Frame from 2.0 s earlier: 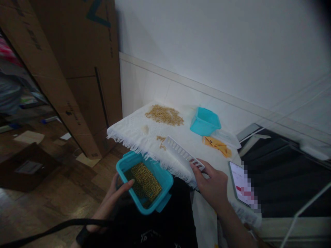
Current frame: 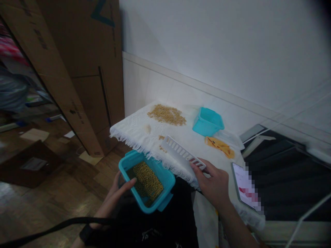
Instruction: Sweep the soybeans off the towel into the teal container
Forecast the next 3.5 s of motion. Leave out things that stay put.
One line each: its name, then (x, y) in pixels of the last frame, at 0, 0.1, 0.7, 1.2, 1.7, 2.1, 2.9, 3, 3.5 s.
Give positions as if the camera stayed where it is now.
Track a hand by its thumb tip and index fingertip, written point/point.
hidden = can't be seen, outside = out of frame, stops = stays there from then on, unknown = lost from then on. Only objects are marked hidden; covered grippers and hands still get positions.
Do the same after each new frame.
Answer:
teal container with soybeans: (147, 180) (146, 181) (146, 180) (145, 179) (145, 179) (145, 180) (145, 179) (145, 179) (154, 187)
white slotted plastic scraper: (183, 154) (182, 154) (180, 155) (174, 164) (186, 155) (196, 148) (198, 145) (201, 142) (186, 137)
left hand: (137, 176)/(128, 166) (137, 176)/(128, 166) (137, 175)/(127, 166) (136, 174)/(126, 165) (135, 174)/(126, 165) (134, 174)/(127, 163) (137, 175)/(128, 164) (138, 175)/(129, 165) (147, 183)/(140, 172)
right hand: (194, 162)/(190, 160) (193, 163)/(190, 161) (192, 162)/(188, 160) (188, 171)/(180, 169) (195, 157)/(196, 155) (205, 151)/(207, 149) (207, 146)/(208, 145) (210, 142)/(211, 141) (197, 141)/(199, 146)

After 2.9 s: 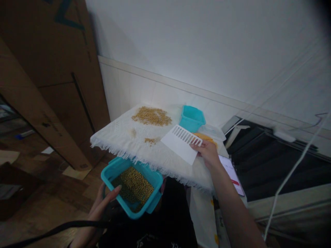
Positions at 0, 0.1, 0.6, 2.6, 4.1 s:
teal container with soybeans: (132, 187) (133, 187) (143, 193) (139, 188) (140, 188)
white slotted plastic scraper: (182, 143) (184, 141) (168, 138) (167, 142) (166, 146)
small cluster of soybeans: (151, 141) (151, 141) (151, 141) (149, 145) (145, 148)
left hand: (122, 185)/(113, 174) (123, 185)/(114, 175) (133, 191)/(127, 180) (129, 187)/(118, 176) (128, 186)/(116, 178)
right hand: (188, 144)/(191, 142) (191, 140)/(193, 138) (179, 141)/(182, 144) (177, 143)/(181, 147) (177, 144)/(182, 149)

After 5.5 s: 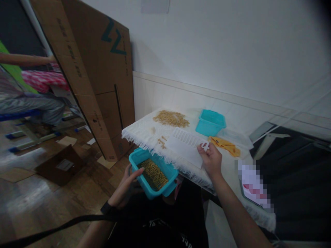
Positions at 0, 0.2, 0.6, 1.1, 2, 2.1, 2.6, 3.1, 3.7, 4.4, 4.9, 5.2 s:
teal container with soybeans: (154, 172) (153, 172) (152, 172) (152, 172) (151, 171) (151, 171) (151, 171) (151, 171) (150, 171) (147, 169) stops
white slotted plastic scraper: (187, 146) (186, 146) (184, 148) (183, 147) (181, 145) (181, 145) (178, 146) (184, 142) (180, 143) (177, 142) (176, 143) (179, 137)
left hand: (145, 167)/(136, 161) (144, 167)/(136, 161) (144, 167)/(136, 161) (144, 166)/(135, 161) (142, 166)/(135, 160) (143, 166)/(135, 160) (143, 166)/(135, 160) (142, 166)/(133, 160) (142, 165)/(133, 160) (139, 164)/(130, 159) stops
right hand: (198, 146)/(200, 150) (197, 146)/(200, 150) (195, 147)/(199, 151) (195, 146)/(198, 149) (192, 146)/(196, 149) (191, 146)/(196, 149) (188, 147)/(193, 151) (194, 144)/(197, 145) (189, 144)/(192, 146) (185, 142)/(189, 146) (186, 144)/(190, 148) (187, 138)/(191, 142)

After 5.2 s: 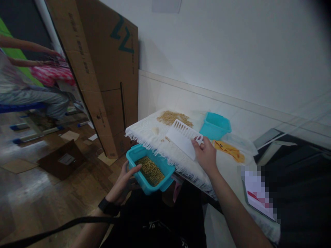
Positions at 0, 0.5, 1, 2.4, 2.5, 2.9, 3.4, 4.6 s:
white slotted plastic scraper: (185, 138) (188, 144) (187, 145) (177, 142) (176, 142) (172, 145) (183, 139) (181, 141)
small cluster of soybeans: (167, 138) (167, 138) (165, 139) (162, 143) (162, 144) (164, 141) (167, 139) (164, 139)
right hand: (193, 140)/(196, 145) (196, 145)/(200, 150) (195, 147)/(199, 152) (186, 145)/(189, 148) (186, 145)/(187, 147) (182, 151)/(181, 150) (192, 144)/(193, 144) (189, 145)/(191, 147)

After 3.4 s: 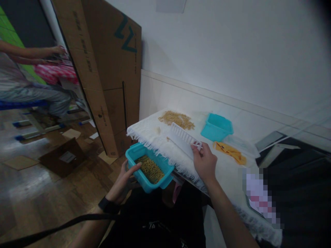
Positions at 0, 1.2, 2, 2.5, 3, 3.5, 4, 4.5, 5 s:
white slotted plastic scraper: (184, 140) (182, 142) (181, 141) (175, 144) (166, 145) (178, 138) (172, 143) (168, 154) (197, 138)
small cluster of soybeans: (168, 139) (165, 140) (164, 141) (161, 145) hidden hidden hidden hidden hidden
right hand: (193, 144)/(194, 145) (190, 146)/(192, 148) (189, 145)/(190, 147) (184, 149)/(185, 148) (175, 152)/(174, 150) (187, 143)/(187, 142) (182, 147)/(181, 146) (180, 161)/(178, 160) (197, 151)/(197, 153)

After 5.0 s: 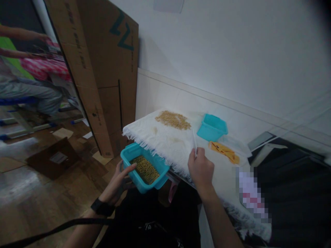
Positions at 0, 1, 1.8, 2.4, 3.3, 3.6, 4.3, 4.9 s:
white slotted plastic scraper: (194, 138) (157, 117) (161, 128) (168, 120) (172, 120) (168, 122) (187, 128) (200, 125)
right hand: (194, 151)/(194, 153) (157, 130)/(155, 128) (166, 127)/(169, 125) (174, 121)/(177, 121) (177, 122)/(178, 125) (173, 123)/(173, 122) (194, 128)/(194, 128) (206, 125)/(207, 127)

